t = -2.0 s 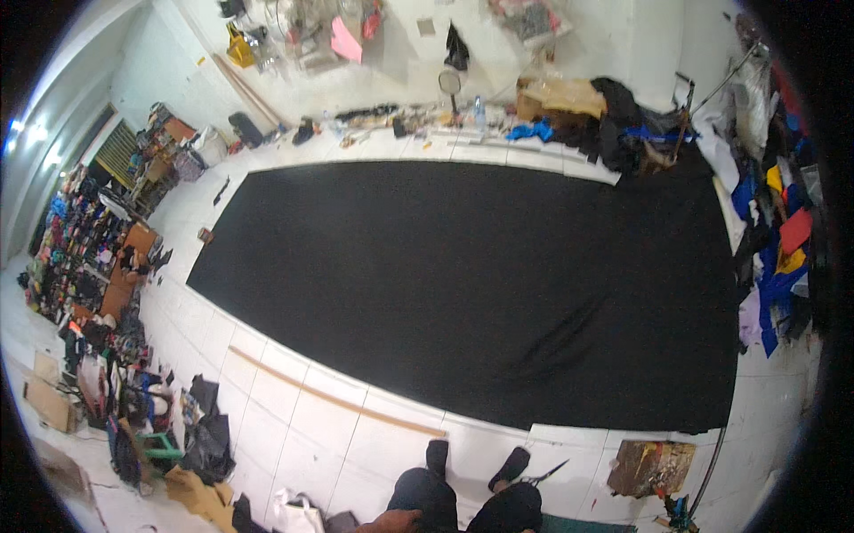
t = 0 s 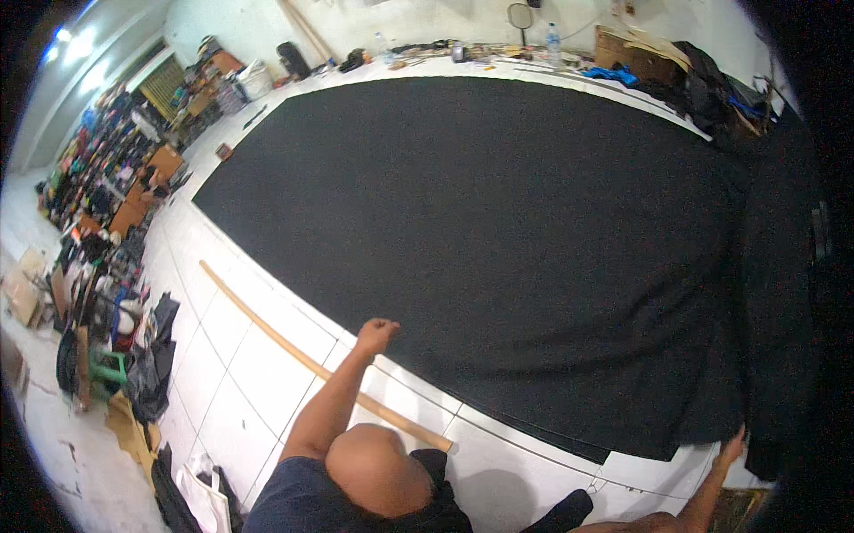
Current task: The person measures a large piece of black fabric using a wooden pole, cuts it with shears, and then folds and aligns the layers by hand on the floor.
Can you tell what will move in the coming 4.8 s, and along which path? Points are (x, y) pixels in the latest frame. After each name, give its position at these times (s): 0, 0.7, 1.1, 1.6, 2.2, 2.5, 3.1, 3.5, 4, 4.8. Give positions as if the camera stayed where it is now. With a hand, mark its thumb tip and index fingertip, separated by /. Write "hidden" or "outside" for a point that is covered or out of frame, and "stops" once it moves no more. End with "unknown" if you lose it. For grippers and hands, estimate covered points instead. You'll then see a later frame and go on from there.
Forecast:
large black fabric sheet: (520, 253) (468, 259) (470, 243) (475, 214) (460, 255) (464, 255) (495, 268) (588, 328) (588, 340) (574, 333)
left hand: (392, 316)/(387, 320) (372, 350)/(354, 348) (364, 324)/(360, 339) (352, 242)/(344, 244) (361, 331)/(349, 327) (369, 313)/(348, 302) (372, 357)/(368, 339) (358, 333)/(356, 339) (350, 334)/(341, 342) (353, 338)/(347, 337)
right hand: (723, 433)/(722, 431) (640, 436)/(638, 444) (700, 394)/(696, 390) (707, 390)/(706, 388) (651, 444)/(654, 440) (653, 445)/(657, 439) (663, 442)/(659, 435) (647, 463)/(647, 465) (635, 468)/(638, 471) (588, 469)/(600, 451)

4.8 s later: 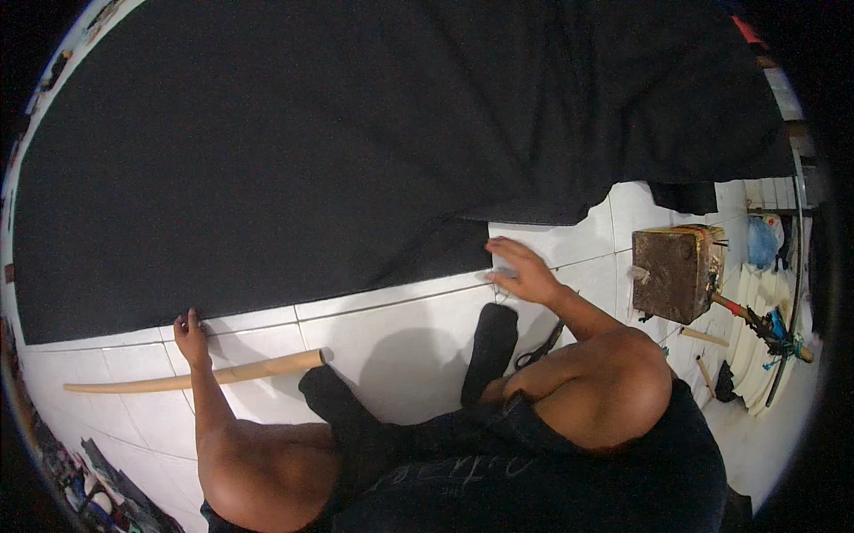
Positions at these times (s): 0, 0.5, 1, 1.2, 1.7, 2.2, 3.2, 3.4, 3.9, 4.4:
large black fabric sheet: (394, 133) (393, 134) (396, 131) (326, 127) (227, 125) (227, 125) (329, 86) (350, 76) (283, 44) (283, 47)
left hand: (190, 310)/(189, 313) (187, 309)/(186, 316) (188, 316)/(169, 316) (203, 315)/(179, 313) (247, 290)/(209, 281) (263, 319)/(231, 296) (311, 123)/(282, 105) (360, 70)/(328, 56) (374, 76)/(342, 63) (385, 94)/(350, 78)
right hand: (493, 274)/(493, 246) (514, 280)/(518, 262) (551, 236)/(569, 222) (551, 235)/(559, 217) (532, 275)/(533, 241) (515, 102)/(515, 84) (486, 62)/(497, 50) (487, 60)/(497, 49) (505, 34)/(512, 34) outside

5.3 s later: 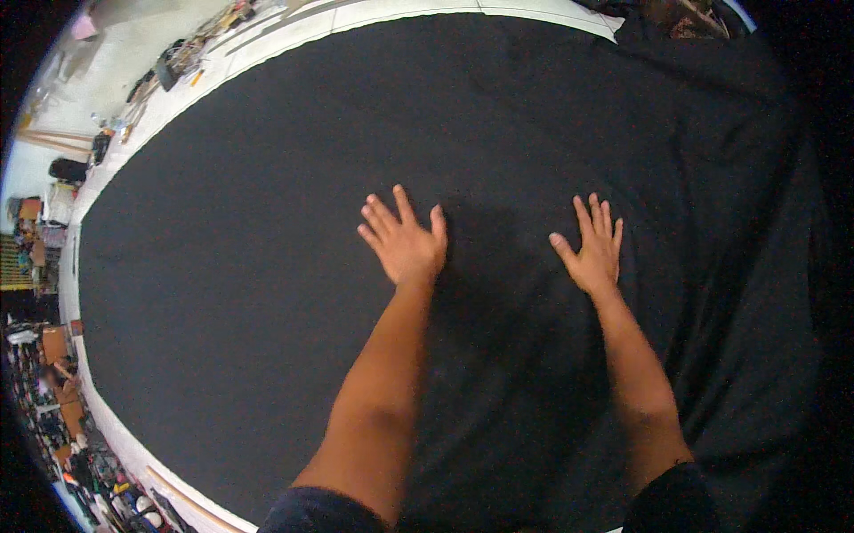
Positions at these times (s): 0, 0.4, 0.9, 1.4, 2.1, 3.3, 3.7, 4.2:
large black fabric sheet: (454, 266) (423, 216) (420, 211) (365, 216) (365, 219) (344, 364) stops
long light-brown pole: (198, 508) (198, 508) (198, 508) (198, 508) (198, 508) (198, 508) (198, 508) (248, 524)
left hand: (437, 208)/(396, 188) (432, 224)/(391, 199) (434, 241)/(392, 217) (457, 235)/(419, 209) (453, 225)/(416, 198) outside outside outside
right hand: (554, 237)/(581, 198) (572, 123)/(587, 103) (508, 40)/(535, 31) (539, 38)/(548, 36) (541, 61)/(555, 47) (575, 483)/(596, 466) (602, 521)/(604, 517) outside

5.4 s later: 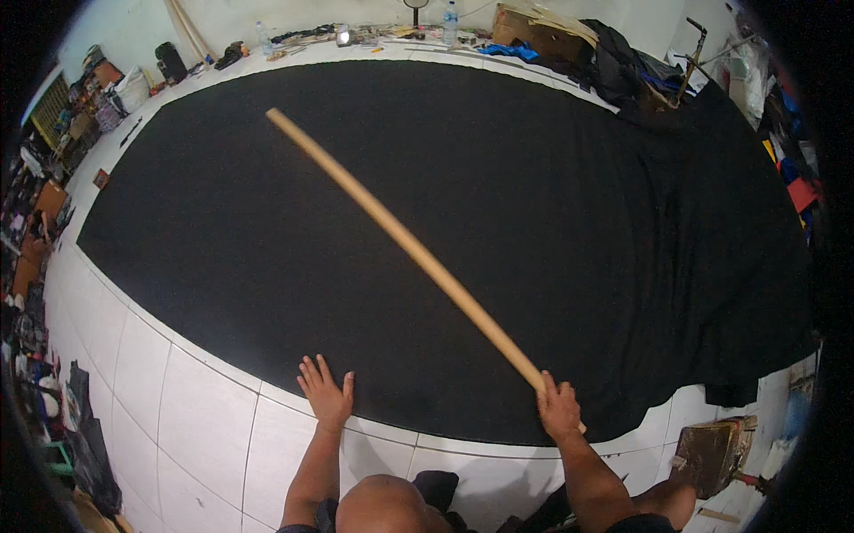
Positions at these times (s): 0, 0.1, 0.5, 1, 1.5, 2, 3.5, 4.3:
long light-brown pole: (420, 256) (463, 233) (602, 247) (512, 202) (287, 290) (321, 151) (159, 205) (218, 162)
left hand: (350, 374)/(318, 357) (348, 374)/(317, 357) (301, 378)/(278, 383) (294, 376)/(301, 390) (276, 329)/(249, 325) (291, 317)/(262, 316) (314, 335)/(285, 336) (305, 334)/(275, 331)
right hand: (541, 396)/(548, 373) (561, 399)/(571, 378) (603, 403)/(614, 395) (551, 368)/(567, 348) (423, 348)/(416, 324) (427, 234)/(432, 212) (205, 222)/(207, 208) (285, 194)/(284, 180)

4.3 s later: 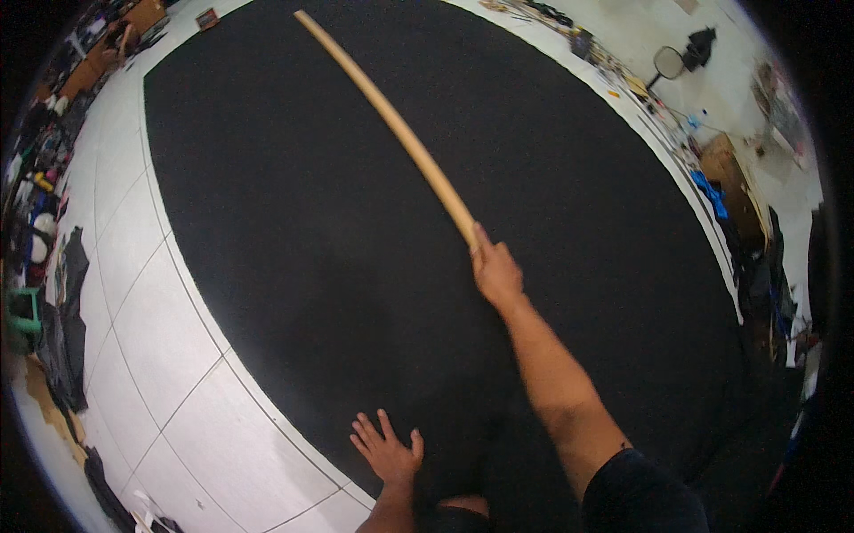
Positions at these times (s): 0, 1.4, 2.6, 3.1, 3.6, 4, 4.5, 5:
large black fabric sheet: (460, 253) (460, 253) (460, 253) (460, 253) (460, 253) (563, 432) (581, 455) (594, 454)
long light-brown pole: (403, 132) (655, 468) (399, 508) (291, 449) (268, 418) stops
left hand: (413, 434)/(379, 413) (416, 482)/(386, 463) (409, 510)/(410, 507) (336, 462)/(313, 452) (382, 454)/(358, 429) (417, 481)/(401, 451) (428, 494)/(424, 471) (389, 468)/(364, 451)
right hand: (476, 252)/(482, 226) outside outside outside/(566, 531) outside outside outside outside

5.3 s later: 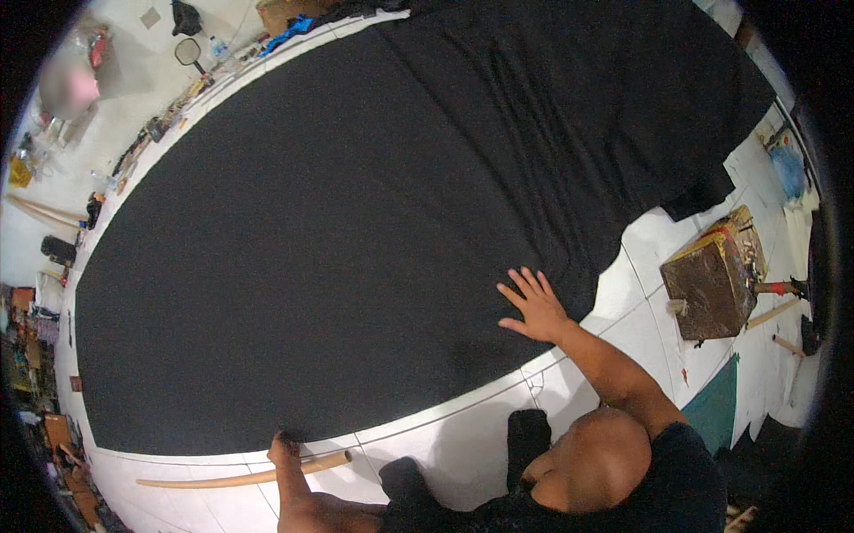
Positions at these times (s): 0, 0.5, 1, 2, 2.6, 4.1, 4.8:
large black fabric sheet: (374, 227) (347, 228) (336, 225) stops
long light-brown pole: (243, 478) (243, 478) (244, 483) (327, 289) (462, 184) (279, 484) (267, 474)
left hand: (275, 431)/(279, 432) (275, 438)/(281, 442) (268, 463)/(257, 477) (294, 411)/(268, 402) unknown
right hand: (504, 317)/(502, 283) (482, 387)/(472, 356) (490, 361)/(490, 340) (486, 366)/(484, 336) (587, 356)/(595, 331) (460, 428)/(446, 416) (485, 314)/(492, 282)

